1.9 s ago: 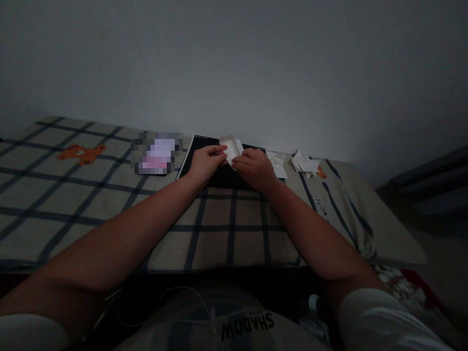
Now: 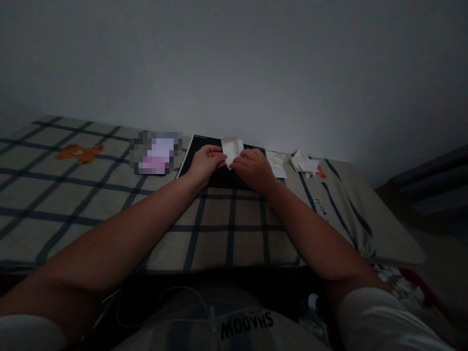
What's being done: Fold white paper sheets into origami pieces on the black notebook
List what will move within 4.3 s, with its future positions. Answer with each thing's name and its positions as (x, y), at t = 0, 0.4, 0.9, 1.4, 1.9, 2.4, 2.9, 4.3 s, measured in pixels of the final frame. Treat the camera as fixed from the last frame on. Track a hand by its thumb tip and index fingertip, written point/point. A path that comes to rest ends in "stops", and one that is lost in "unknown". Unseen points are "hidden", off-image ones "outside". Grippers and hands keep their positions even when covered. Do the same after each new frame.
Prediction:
folded white paper: (232, 150) (232, 151) (232, 149) (234, 156) (236, 166) (232, 170) (231, 170) (234, 159)
left hand: (227, 157)/(221, 150) (227, 158)/(219, 151) (229, 160)/(221, 150) (230, 161)/(226, 149) (233, 163)/(232, 160) (232, 162)/(231, 161) (230, 152)/(231, 152) (229, 159)/(224, 141)
right hand: (234, 169)/(231, 169) (233, 169)/(231, 169) (233, 170)/(229, 170) (249, 153)/(242, 146) (245, 151)/(241, 153) (245, 160)/(241, 160) (243, 169)/(244, 170) (245, 155)/(251, 153)

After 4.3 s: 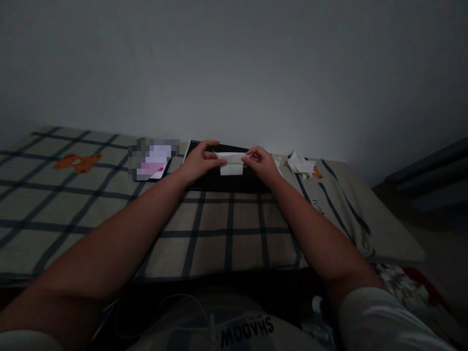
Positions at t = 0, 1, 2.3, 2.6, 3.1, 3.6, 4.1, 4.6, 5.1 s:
folded white paper: (231, 163) (231, 162) (231, 179) (232, 180) (231, 180) (233, 175) (233, 175) (234, 177) (231, 181)
left hand: (226, 163)/(220, 146) (224, 164)/(220, 146) (234, 170)/(230, 172) stops
right hand: (242, 159)/(247, 156) (239, 161)/(246, 142) (234, 162)/(236, 169) (235, 160)/(238, 167) (239, 154)/(239, 160) (235, 163)/(236, 166) (235, 163)/(235, 164) stops

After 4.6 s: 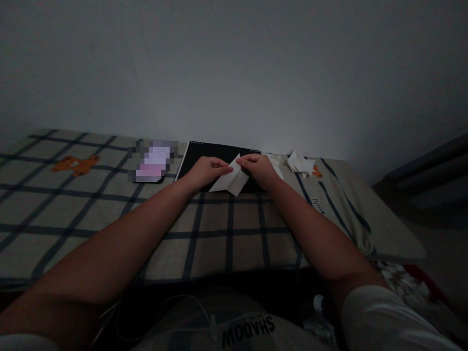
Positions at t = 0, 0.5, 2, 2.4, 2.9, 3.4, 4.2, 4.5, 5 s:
folded white paper: (233, 177) (231, 182) (228, 166) (229, 168) (230, 164) (231, 161) stops
left hand: (234, 170)/(230, 170) (234, 170)/(229, 173) (228, 158)/(225, 160) (230, 159)/(228, 162) (230, 160)/(226, 163) (231, 163)/(227, 166) stops
right hand: (236, 161)/(236, 163) (234, 162)/(234, 160) (234, 161)/(236, 165) (233, 161)/(233, 167) (232, 163)/(234, 168) (233, 162)/(234, 167) (231, 165)/(233, 169) stops

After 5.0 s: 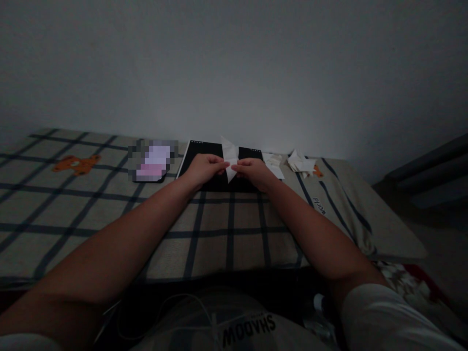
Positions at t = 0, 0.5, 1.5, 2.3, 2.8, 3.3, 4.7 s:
folded white paper: (230, 158) (228, 155) (226, 152) (224, 150) (233, 160) (232, 158) (228, 165)
left hand: (231, 164)/(226, 168) (228, 160)/(223, 163) (226, 155)/(222, 161) (223, 154)/(220, 160) (229, 159)/(227, 166) (228, 155)/(228, 157) (226, 164)/(227, 160)
right hand: (231, 168)/(232, 169) (229, 168)/(232, 169) (228, 176)/(226, 171) (227, 168)/(232, 173) (236, 160)/(238, 164) (238, 163)/(236, 165) (238, 169)/(236, 171)

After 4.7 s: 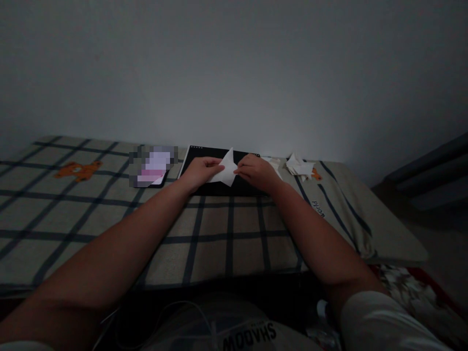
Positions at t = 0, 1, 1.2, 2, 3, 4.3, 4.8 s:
folded white paper: (227, 170) (232, 176) (232, 178) (229, 182) (227, 186) (230, 178) (229, 182)
left hand: (226, 168)/(226, 164) (227, 176)/(232, 168) (228, 173)/(232, 169) (232, 172)/(231, 175) (231, 173)/(226, 179) (229, 168)/(229, 166) (228, 163)/(226, 165)
right hand: (237, 173)/(236, 176) (238, 162)/(239, 167) (238, 162)/(239, 167) (232, 167)/(235, 172) stops

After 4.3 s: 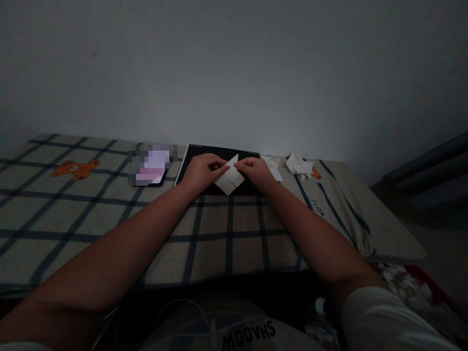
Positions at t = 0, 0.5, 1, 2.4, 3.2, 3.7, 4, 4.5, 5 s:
folded white paper: (230, 176) (228, 181) (228, 181) (229, 186) (229, 186) (229, 182) stops
left hand: (229, 167)/(228, 165) (228, 162)/(226, 163) (227, 167)/(226, 171) (231, 170)/(230, 173) (231, 169)/(229, 174) (230, 163)/(228, 172) (232, 171)/(229, 169) (232, 172)/(227, 175) (231, 170)/(227, 173)

